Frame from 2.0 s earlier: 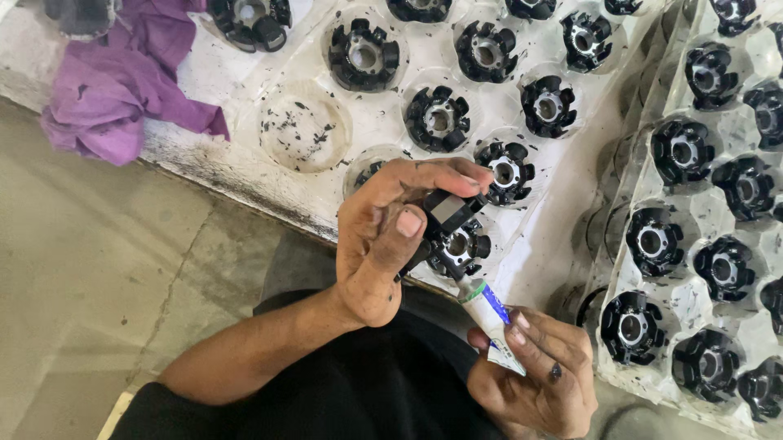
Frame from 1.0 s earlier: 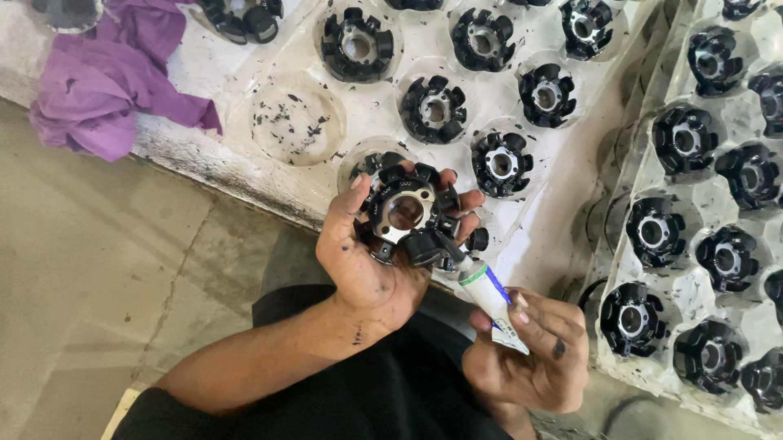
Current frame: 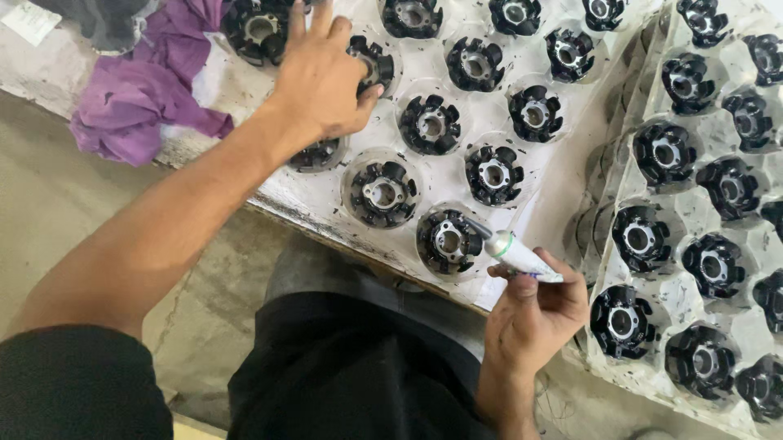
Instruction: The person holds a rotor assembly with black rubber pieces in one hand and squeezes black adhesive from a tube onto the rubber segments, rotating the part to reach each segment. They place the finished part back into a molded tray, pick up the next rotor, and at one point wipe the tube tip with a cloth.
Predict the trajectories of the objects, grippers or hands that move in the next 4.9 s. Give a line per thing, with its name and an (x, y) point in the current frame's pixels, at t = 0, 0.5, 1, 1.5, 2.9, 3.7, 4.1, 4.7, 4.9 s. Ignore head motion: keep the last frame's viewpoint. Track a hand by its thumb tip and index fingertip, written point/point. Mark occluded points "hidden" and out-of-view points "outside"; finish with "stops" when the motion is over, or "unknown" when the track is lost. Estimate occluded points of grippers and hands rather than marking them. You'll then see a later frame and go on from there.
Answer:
white adhesive tube with black nozzle: (516, 254) (514, 247) (484, 296) (474, 296) (483, 287) (489, 287) (511, 273) (532, 279) (522, 283)
black rotor with metal hub: (367, 67) (347, 149) (398, 197) (409, 202) (393, 198) (367, 66) (357, 64) stops
black rotor with metal hub: (383, 193) (383, 193) (383, 193) (383, 193) (383, 193) (383, 193) (396, 189) (415, 209) (393, 130)
left hand: (372, 92)/(355, 76) (319, 152)/(342, 106) (374, 198)/(419, 169) (401, 203)/(435, 178) (352, 169)/(401, 160) (361, 17)/(367, 20) (396, 197)/(374, 181) (406, 261)/(384, 207) (344, 193)/(344, 106)
right hand: (526, 277)/(541, 261) (519, 267)/(535, 248) (489, 298)/(514, 305) (496, 315)/(506, 304) (489, 294)/(510, 298) (485, 296)/(521, 297) (511, 286)/(539, 284) (534, 301)/(569, 301) (518, 308)/(557, 307)

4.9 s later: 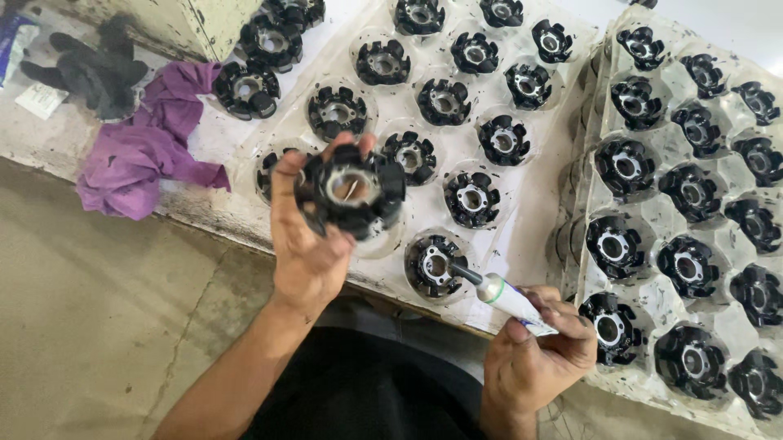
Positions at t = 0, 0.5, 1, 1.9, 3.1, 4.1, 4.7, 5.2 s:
white adhesive tube with black nozzle: (510, 302) (473, 321) (466, 325) (486, 311) (512, 307) (535, 296) (506, 296) (478, 341)
black rotor with metal hub: (351, 189) (376, 233) (383, 241) (382, 237) (376, 216) (382, 229) stops
black rotor with metal hub: (409, 159) (409, 159) (409, 159) (409, 159) (409, 159) (414, 185) (342, 197) (408, 255)
left hand: (331, 233)/(325, 156) (365, 237)/(403, 198) (386, 242)/(418, 215) (337, 212)/(386, 195) (374, 188)/(387, 187) (409, 187)/(401, 189) (318, 217)/(330, 140) (386, 258)/(420, 227)
right hand: (508, 326)/(546, 322) (478, 338)/(504, 354) (490, 358)/(498, 355) (493, 319)/(516, 339) (513, 323)/(547, 334) (553, 322)/(567, 307) (515, 317)/(542, 313) (481, 349)/(512, 359)

